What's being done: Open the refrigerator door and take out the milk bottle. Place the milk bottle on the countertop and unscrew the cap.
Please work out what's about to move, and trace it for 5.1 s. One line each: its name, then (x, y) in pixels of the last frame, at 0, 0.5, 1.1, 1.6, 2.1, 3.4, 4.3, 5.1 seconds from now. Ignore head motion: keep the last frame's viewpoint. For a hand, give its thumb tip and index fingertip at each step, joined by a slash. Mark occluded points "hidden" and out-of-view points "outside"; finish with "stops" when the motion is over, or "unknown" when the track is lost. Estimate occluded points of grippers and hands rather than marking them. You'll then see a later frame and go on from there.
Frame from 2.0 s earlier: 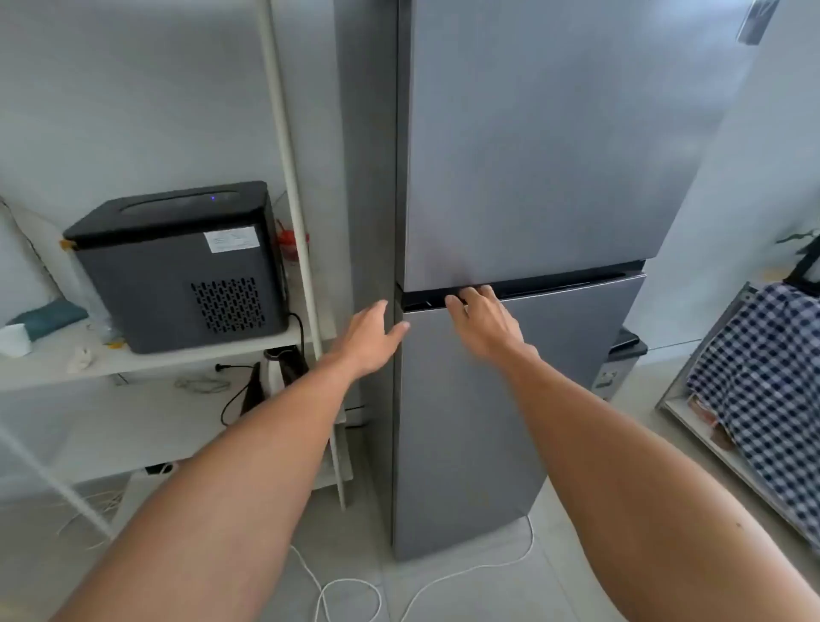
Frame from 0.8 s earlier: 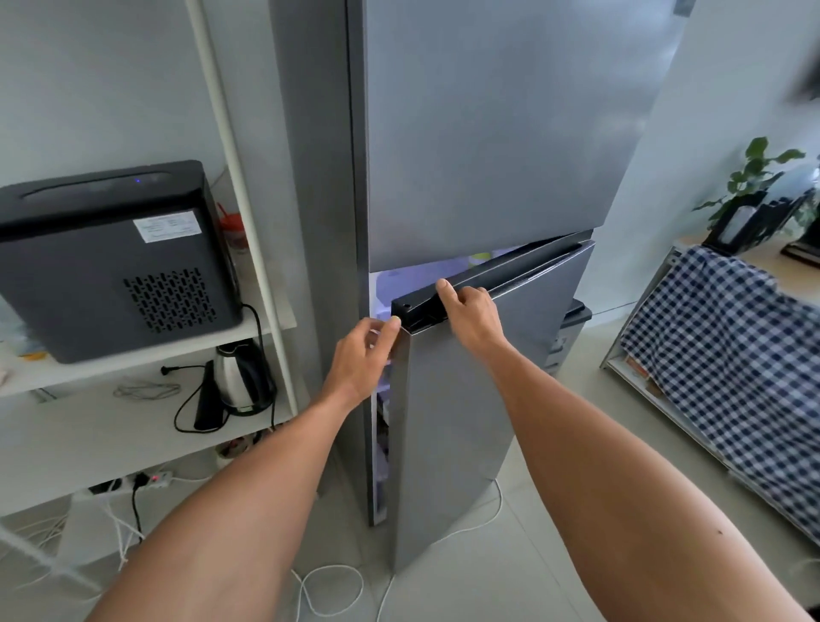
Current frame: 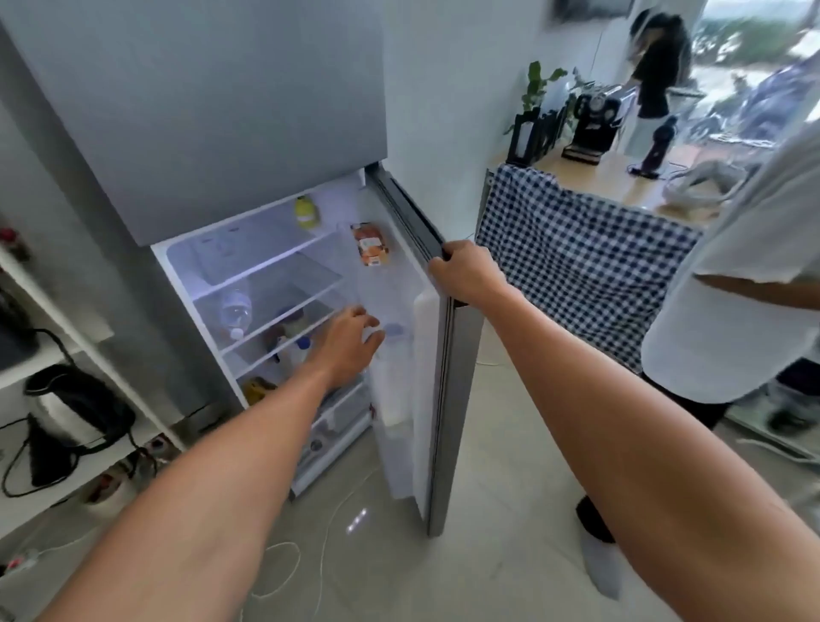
gray lower refrigerator door: (413, 353) (436, 310) (435, 291) (438, 286) (451, 316) (251, 364) (270, 306) (227, 350)
white plastic milk bottle: (392, 378) (392, 378) (460, 344) (447, 354) (417, 357) (141, 364) (124, 339) (248, 339)
blue bottle cap: (393, 332) (393, 332) (393, 332) (419, 325) (402, 303) (87, 288) (63, 264) (205, 261)
left hand: (380, 333)/(374, 329) (463, 315)/(466, 301) (461, 324)/(465, 354) (417, 342)/(425, 346) (383, 319)/(407, 340) (89, 313)/(107, 337) (64, 293)/(64, 323) (239, 277)/(232, 313)
right hand: (440, 264)/(442, 273) (546, 255)/(541, 238) (542, 234)/(547, 240) (542, 235)/(547, 240) (544, 249)/(536, 249) (218, 301)/(219, 285) (189, 290)/(179, 268) (320, 327)/(303, 355)

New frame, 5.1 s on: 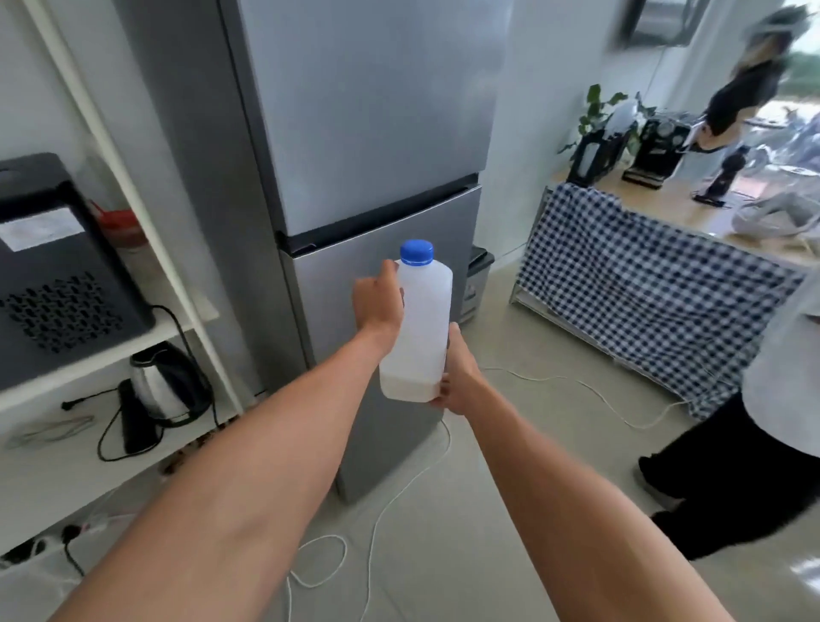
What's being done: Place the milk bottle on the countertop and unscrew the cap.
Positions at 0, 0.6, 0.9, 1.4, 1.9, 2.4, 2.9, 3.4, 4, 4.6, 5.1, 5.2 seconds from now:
white plastic milk bottle: (416, 327) (760, 478) outside hidden hidden hidden hidden hidden hidden hidden hidden hidden
blue bottle cap: (416, 251) outside outside hidden hidden hidden hidden hidden hidden hidden hidden hidden
left hand: (393, 270)/(396, 302) (752, 374)/(758, 417) outside unknown
right hand: (448, 324)/(423, 350) (793, 482)/(722, 490) outside unknown

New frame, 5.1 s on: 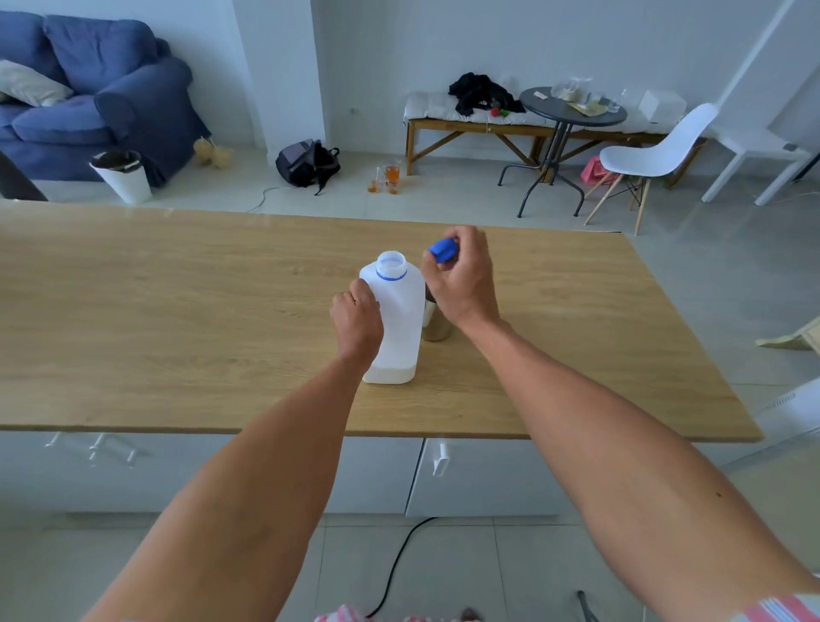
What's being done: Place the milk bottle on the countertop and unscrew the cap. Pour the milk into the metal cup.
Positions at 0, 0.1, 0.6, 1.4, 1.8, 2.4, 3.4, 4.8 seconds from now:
white plastic milk bottle: (393, 323) (393, 321) (394, 319) (397, 317) (389, 316) (374, 331) (368, 335) (356, 324)
blue bottle cap: (443, 250) (455, 274) (440, 363) stops
left hand: (363, 295)/(366, 308) (358, 293)/(359, 310) (359, 297)/(360, 312) (357, 277)/(362, 320) (358, 253)/(358, 292) (389, 261)/(380, 285) (402, 276)/(393, 297) (409, 277)/(400, 289)
right hand: (431, 255)/(447, 244) (444, 279)/(460, 275) (436, 372)/(441, 376) (474, 295)/(466, 303) (459, 319)/(453, 327) (455, 335)/(445, 334) stops

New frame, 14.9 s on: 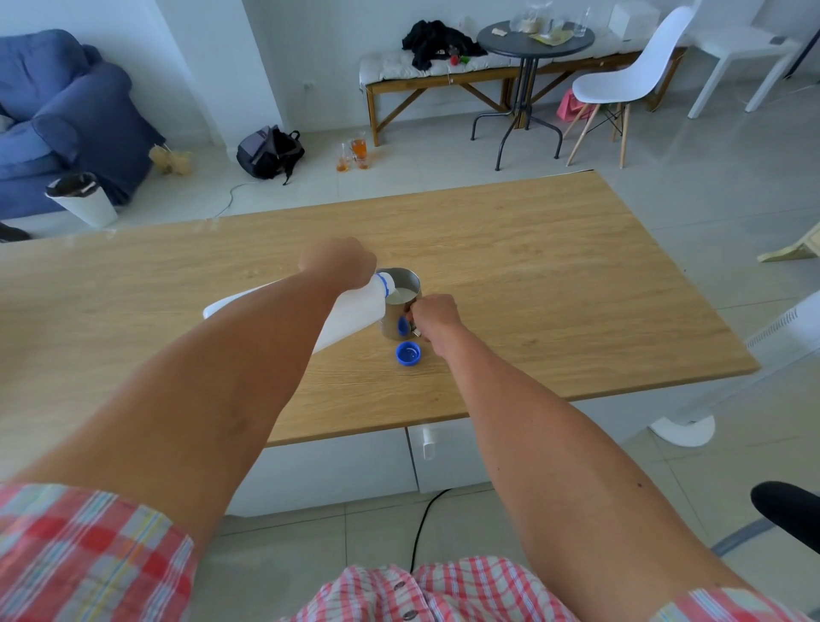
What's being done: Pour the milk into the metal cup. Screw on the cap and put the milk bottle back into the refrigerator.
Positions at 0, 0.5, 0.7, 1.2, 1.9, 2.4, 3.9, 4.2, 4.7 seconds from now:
blue bottle cap: (407, 353) (407, 353) (407, 353) (407, 353) (407, 353) (407, 353) (412, 356) (394, 331) (296, 257)
metal cup with handle: (400, 303) (400, 303) (400, 302) (401, 302) (400, 302) (401, 302) (371, 313) stops
left hand: (356, 258)/(348, 270) (356, 258)/(347, 271) (357, 259)/(347, 271) (357, 258)/(348, 270) (357, 258)/(349, 269) (359, 256)/(349, 269) (267, 278)/(272, 310) (266, 290)/(273, 325) (272, 296)/(279, 329)
right hand: (421, 316)/(412, 317) (421, 313)/(412, 313) (422, 314)/(412, 314) (422, 316)/(411, 316) (422, 315)/(412, 315) (421, 315)/(412, 314) (397, 360)/(412, 361) (391, 336)/(382, 335) (287, 270)/(308, 249)

